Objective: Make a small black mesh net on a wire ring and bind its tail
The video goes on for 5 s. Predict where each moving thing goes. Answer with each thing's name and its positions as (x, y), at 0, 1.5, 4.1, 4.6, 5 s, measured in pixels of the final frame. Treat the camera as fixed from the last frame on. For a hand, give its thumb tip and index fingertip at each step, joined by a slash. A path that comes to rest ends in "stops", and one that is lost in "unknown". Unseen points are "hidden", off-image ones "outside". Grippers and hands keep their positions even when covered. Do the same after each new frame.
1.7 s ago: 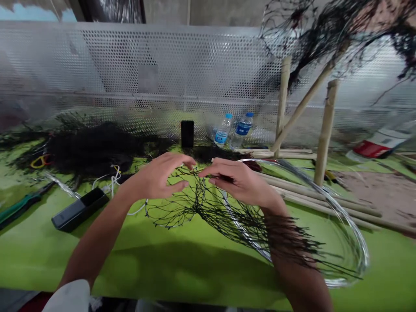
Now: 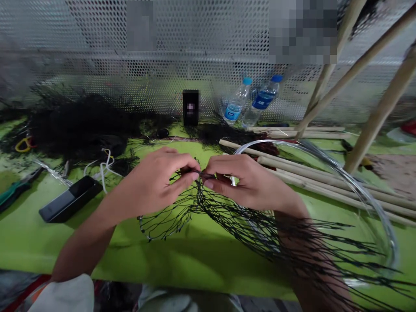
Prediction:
black mesh net on wire ring: (198, 205) (196, 202) (162, 202) (168, 200) (176, 201)
reddish-brown twine: (202, 175) (199, 176) hidden (179, 181) (186, 181)
left hand: (198, 171)/(198, 173) (194, 170)/(193, 179) (154, 177)/(144, 189) (163, 174)/(163, 180) (167, 176)/(169, 168)
right hand: (204, 181)/(208, 187) (202, 179)/(200, 183) unknown

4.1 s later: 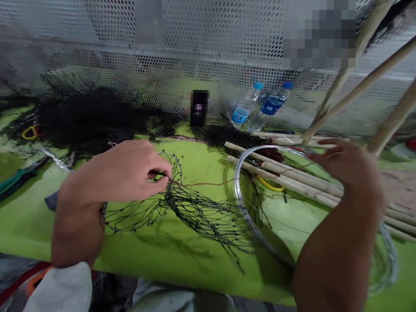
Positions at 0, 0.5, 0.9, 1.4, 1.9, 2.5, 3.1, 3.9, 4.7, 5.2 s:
black mesh net on wire ring: (170, 199) (176, 197) (186, 199) (187, 201) (188, 206) (184, 209) stops
reddish-brown twine: hidden (188, 180) (197, 180) (196, 178) (201, 177) (195, 181) (197, 180) (195, 184) (198, 182) (198, 181)
left hand: (164, 174)/(154, 185) (174, 171)/(173, 178) (179, 174)/(181, 166) (187, 167)/(182, 173) (189, 180)/(186, 187) (187, 183)/(187, 188) (187, 182)/(187, 189) (190, 186)/(194, 180) (190, 183)/(197, 178) (190, 184)/(201, 175)

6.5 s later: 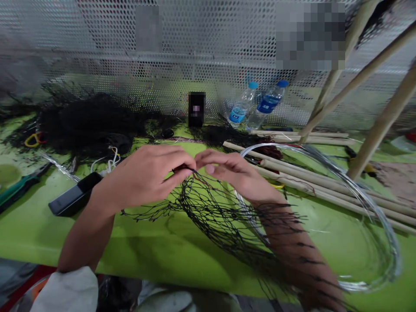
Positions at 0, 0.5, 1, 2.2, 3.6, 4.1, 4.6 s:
black mesh net on wire ring: (185, 199) (176, 198) (183, 199) (173, 194) (176, 197) (177, 201) (175, 204)
reddish-brown twine: (203, 181) (193, 169) (197, 176) (224, 176) (200, 178) (194, 176) (190, 185)
left hand: (189, 168)/(193, 170) (187, 167)/(189, 168) (190, 168)/(192, 173) (176, 171)/(177, 177) (181, 176)/(180, 180) (181, 181)/(182, 178) (177, 185)/(187, 175)
right hand: (205, 169)/(198, 174) (194, 180)/(194, 174) (199, 190)/(201, 190) (296, 125)/(285, 133) (210, 175)/(202, 168) (197, 179)/(199, 185) (196, 190)/(193, 194)

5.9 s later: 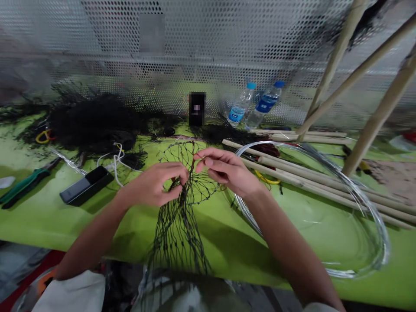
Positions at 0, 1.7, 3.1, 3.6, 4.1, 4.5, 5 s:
reddish-brown twine: (194, 163) (195, 172) (185, 176) (199, 171) (194, 175) (185, 184) (193, 173)
left hand: (181, 185)/(184, 186) (181, 177)/(168, 170) (183, 172)/(186, 169) (184, 176)/(187, 168) (178, 180)/(187, 173) (181, 181)/(186, 173) (182, 180)/(186, 169)
right hand: (204, 161)/(195, 157) (194, 184)/(193, 164) (189, 185)/(186, 183) (207, 167)/(208, 167) (203, 173)/(197, 172) (187, 186)/(185, 188) (195, 177)/(199, 182)

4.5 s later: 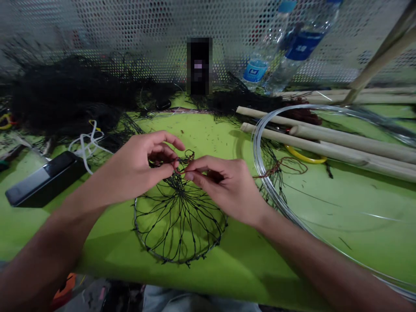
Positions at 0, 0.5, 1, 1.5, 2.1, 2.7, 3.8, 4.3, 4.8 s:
black mesh net on wire ring: (180, 191) (179, 190) (180, 189) (180, 190) (180, 190) (177, 189) (168, 187) (165, 185) (156, 183)
reddish-brown twine: (184, 169) (196, 148) (186, 161) (188, 159) (191, 166) (199, 150) (219, 140) (228, 150) (236, 158)
left hand: (177, 165)/(185, 152) (179, 163)/(184, 145) (183, 159)/(184, 148) (183, 159)/(189, 150) (178, 161)/(188, 158) (173, 152)/(181, 154) (140, 160)/(141, 168) (136, 160)/(135, 164) (138, 156)/(132, 158)
right hand: (187, 173)/(185, 176) (201, 154)/(208, 164) (181, 167)/(181, 177) (183, 166)/(191, 180) (186, 163)/(178, 164) (205, 130)/(203, 126) (320, 52)/(295, 92) unknown

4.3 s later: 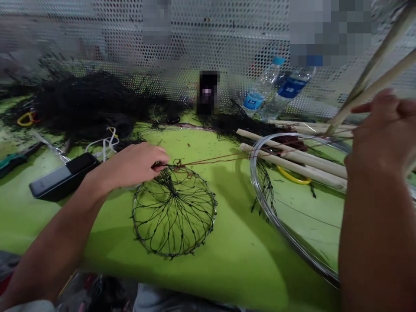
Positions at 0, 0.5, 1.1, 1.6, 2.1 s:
reddish-brown twine: (228, 165) (234, 173) (181, 165) (187, 158) (189, 161)
left hand: (149, 167)/(149, 170) (151, 163)/(148, 165) (175, 168)/(177, 167) (173, 161)/(179, 162) (149, 146)/(143, 158)

